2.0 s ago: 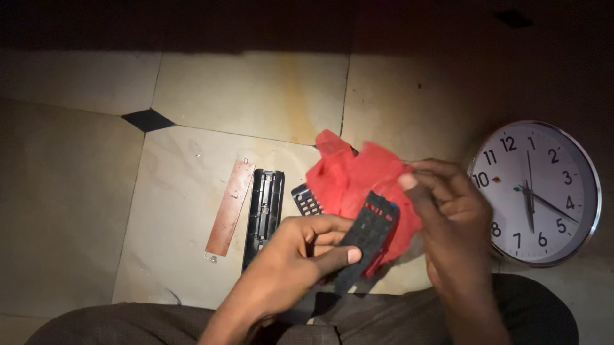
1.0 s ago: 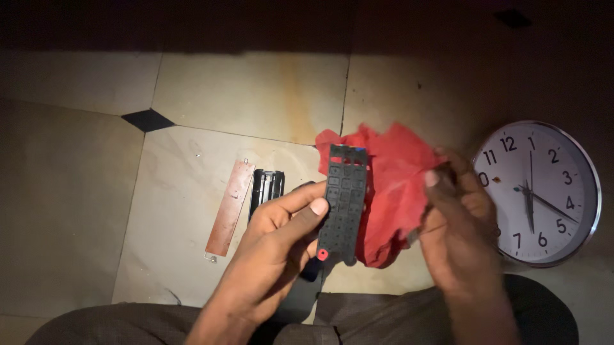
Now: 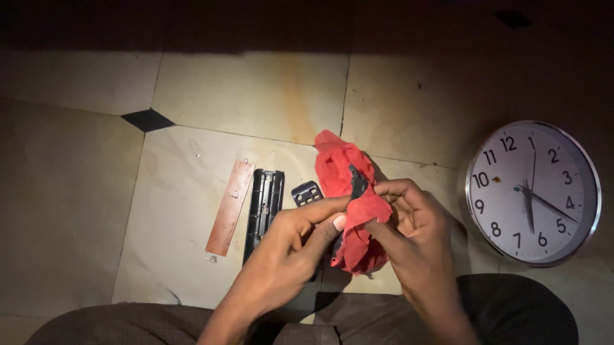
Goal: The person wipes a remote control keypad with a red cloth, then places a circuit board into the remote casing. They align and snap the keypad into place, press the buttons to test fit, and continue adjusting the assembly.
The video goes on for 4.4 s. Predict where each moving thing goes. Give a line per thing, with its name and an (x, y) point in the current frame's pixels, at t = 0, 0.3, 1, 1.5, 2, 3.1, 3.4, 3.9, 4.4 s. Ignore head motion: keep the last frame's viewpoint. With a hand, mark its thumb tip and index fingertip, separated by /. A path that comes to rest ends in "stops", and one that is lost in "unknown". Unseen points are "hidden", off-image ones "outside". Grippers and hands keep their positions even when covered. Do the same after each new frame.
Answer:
red cloth: (353, 203) (352, 200) (354, 194) (380, 195) (383, 189) (357, 200) (358, 203) (356, 196) (353, 198)
black rubber keypad: (353, 196) (351, 200) (362, 249) (369, 229) (327, 190) (330, 185) (331, 193) (329, 183) (327, 184)
left hand: (341, 220)/(358, 206) (340, 223)/(350, 202) (357, 234)/(363, 221) (364, 233)/(370, 225) (311, 176)/(314, 163) (329, 192)/(327, 179) (318, 189)/(321, 175) (319, 178)/(318, 169) (316, 185)/(317, 166)
right hand: (365, 220)/(372, 192) (362, 221)/(371, 201) (382, 182)/(388, 212) (429, 174)/(418, 185) (428, 186)/(409, 189) (361, 211)/(343, 210) (367, 230)/(343, 207) (350, 226)/(340, 193) (346, 217)/(334, 195)

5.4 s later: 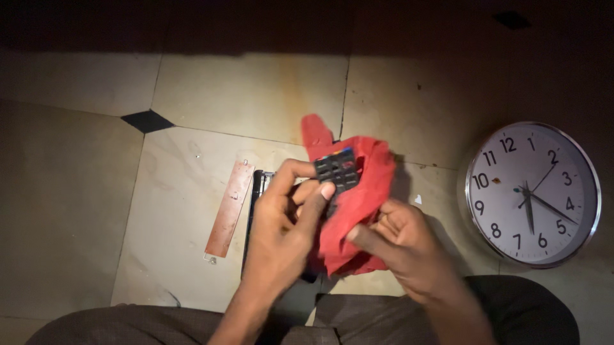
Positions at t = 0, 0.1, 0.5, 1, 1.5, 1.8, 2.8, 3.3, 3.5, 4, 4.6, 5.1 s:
red cloth: (360, 199) (356, 202) (350, 199) (374, 184) (377, 176) (373, 196) (487, 103) (420, 115) stops
black rubber keypad: (337, 174) (339, 176) (331, 166) (349, 179) (375, 196) (358, 180) (81, 165) (216, 237) (306, 222) (365, 202) stops
green and orange circuit board: (229, 209) (229, 209) (229, 209) (229, 209) (229, 209) (229, 209) (229, 209) (229, 209) (229, 209) (229, 209) (241, 199) (249, 172)
left hand: (330, 189)/(327, 184) (333, 190)/(329, 183) (327, 186)/(329, 174) (340, 205)/(342, 189) (364, 239)/(374, 202) (350, 229)/(365, 212) (98, 164)/(98, 135) (203, 220)/(223, 204) (292, 282)/(320, 268) (205, 192)/(193, 155) (248, 208)/(220, 185) (236, 189)/(241, 167)
right hand: (356, 233)/(349, 213) (346, 225)/(341, 206) (345, 217)/(339, 195) (361, 208)/(361, 189) (399, 194)/(380, 197) (376, 212)/(367, 213) outside/(608, 124) (409, 164)/(374, 191) (341, 206)/(314, 209) (367, 191)/(382, 154) (316, 235)/(318, 222) (307, 232)/(305, 230)

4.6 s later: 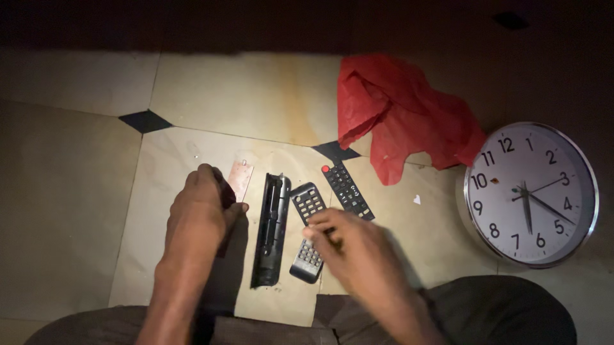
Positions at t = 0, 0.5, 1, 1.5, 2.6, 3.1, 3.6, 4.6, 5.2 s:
red cloth: (401, 115) (401, 115) (401, 115) (401, 115) (401, 115) (373, 98) (286, 240) (313, 232) (363, 189)
green and orange circuit board: (233, 196) (239, 167) (294, 206) (307, 167) (313, 179) (242, 189) (258, 158) (266, 181) (301, 187)
left hand: (242, 208)/(214, 186) (229, 187)/(234, 167) (287, 206)/(292, 202) (276, 166)/(263, 125) (280, 158)/(314, 140) (202, 141)/(270, 145) (237, 174)/(287, 179) (253, 185)/(301, 183) (309, 199)/(305, 170)
right hand: (307, 233)/(310, 221) (299, 231)/(297, 229) (330, 197)/(374, 121) (341, 190)/(315, 194) (337, 186)/(313, 211) (375, 117)/(379, 101) (309, 228)/(319, 185) (296, 259)/(307, 232) (357, 231)/(370, 214)

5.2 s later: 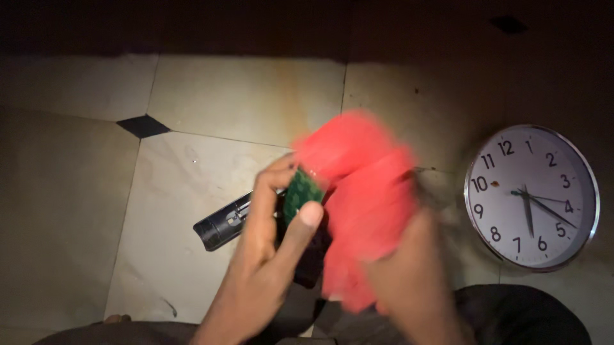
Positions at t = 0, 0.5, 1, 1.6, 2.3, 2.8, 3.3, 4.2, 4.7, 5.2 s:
red cloth: (363, 196) (398, 134) (393, 168) stops
green and orange circuit board: (301, 199) (210, 184) (183, 163) (278, 205) (274, 239) (292, 227) (301, 232) (314, 243) stops
black remote back casing: (228, 220) (228, 220) (259, 208) (369, 212) (370, 210) (358, 216) (345, 225) (329, 240) (328, 248) (328, 250)
left hand: (309, 209)/(305, 180) (202, 152)/(217, 122) (157, 138)/(170, 101) (274, 180)/(286, 173) (288, 197)/(319, 171) (266, 176)/(319, 165) (282, 183)/(324, 170) (308, 197)/(327, 182) (306, 202)/(322, 183) (312, 203)/(321, 182)
right hand: (357, 238)/(370, 221) (332, 194)/(344, 155) (274, 244)/(282, 206) (407, 238)/(361, 196) (398, 241)/(373, 195) (383, 243)/(361, 201) (353, 260)/(351, 215) (333, 274)/(334, 232) (329, 275)/(332, 234) (323, 275)/(330, 235)

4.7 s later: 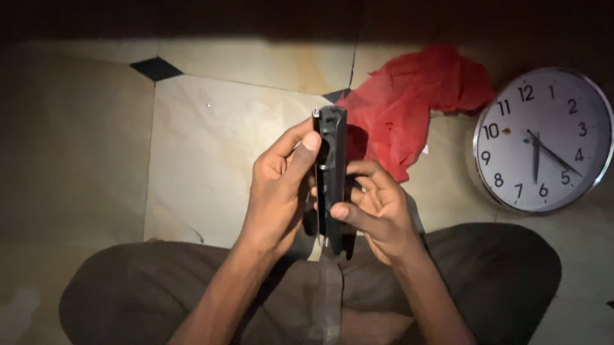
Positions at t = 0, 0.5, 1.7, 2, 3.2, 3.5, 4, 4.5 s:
green and orange circuit board: (319, 177) (320, 181) (324, 176) (323, 172) (330, 177) (355, 196) (360, 212) (334, 199)
black remote back casing: (333, 180) (332, 182) (340, 180) (338, 174) (345, 175) (342, 179) (357, 196) (345, 197)
left hand: (313, 139)/(330, 122) (319, 142)/(329, 121) (324, 146)/(320, 113) (323, 144)/(312, 107) (299, 127)/(336, 96) (361, 190)/(372, 134) (366, 214)/(385, 149) (337, 158)/(348, 120)
right hand: (335, 213)/(340, 174) (330, 213)/(338, 176) (343, 198)/(342, 172) (351, 191)/(338, 169) (337, 217)/(332, 172) (347, 226)/(348, 183) (356, 233)/(355, 196) (337, 220)/(332, 184)

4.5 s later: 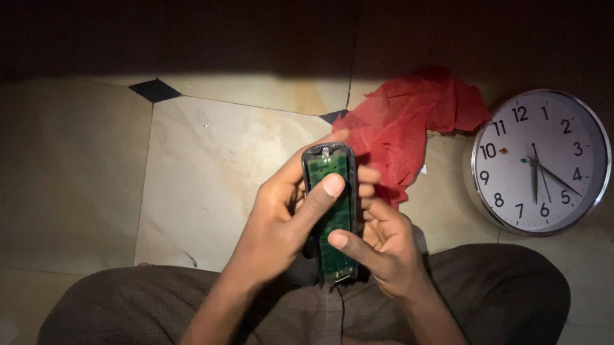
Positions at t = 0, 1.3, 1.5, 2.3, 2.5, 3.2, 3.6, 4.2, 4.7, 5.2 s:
green and orange circuit board: (333, 216) (312, 203) (308, 200) (307, 185) (303, 184) (349, 194) (341, 195) (350, 210) (354, 243) (341, 219)
black remote back casing: (343, 213) (309, 211) (302, 209) (297, 195) (303, 198) (328, 171) (337, 183) (348, 197) (358, 233) (334, 222)
left hand: (335, 177)/(346, 138) (299, 149)/(323, 142) (289, 142)/(303, 138) (226, 132)/(289, 121) (237, 135)/(282, 131) (294, 136)/(307, 127) (283, 130)/(304, 141) (293, 132)/(313, 145) (327, 159)/(334, 135) (324, 156)/(343, 126)
right hand: (336, 236)/(331, 199) (334, 227)/(312, 213) (361, 211)/(315, 219) (372, 221)/(319, 194) (332, 249)/(334, 189) (390, 196)/(336, 201) (434, 202)/(339, 190) (410, 201)/(341, 197) (392, 206)/(336, 209) (341, 232)/(346, 198)

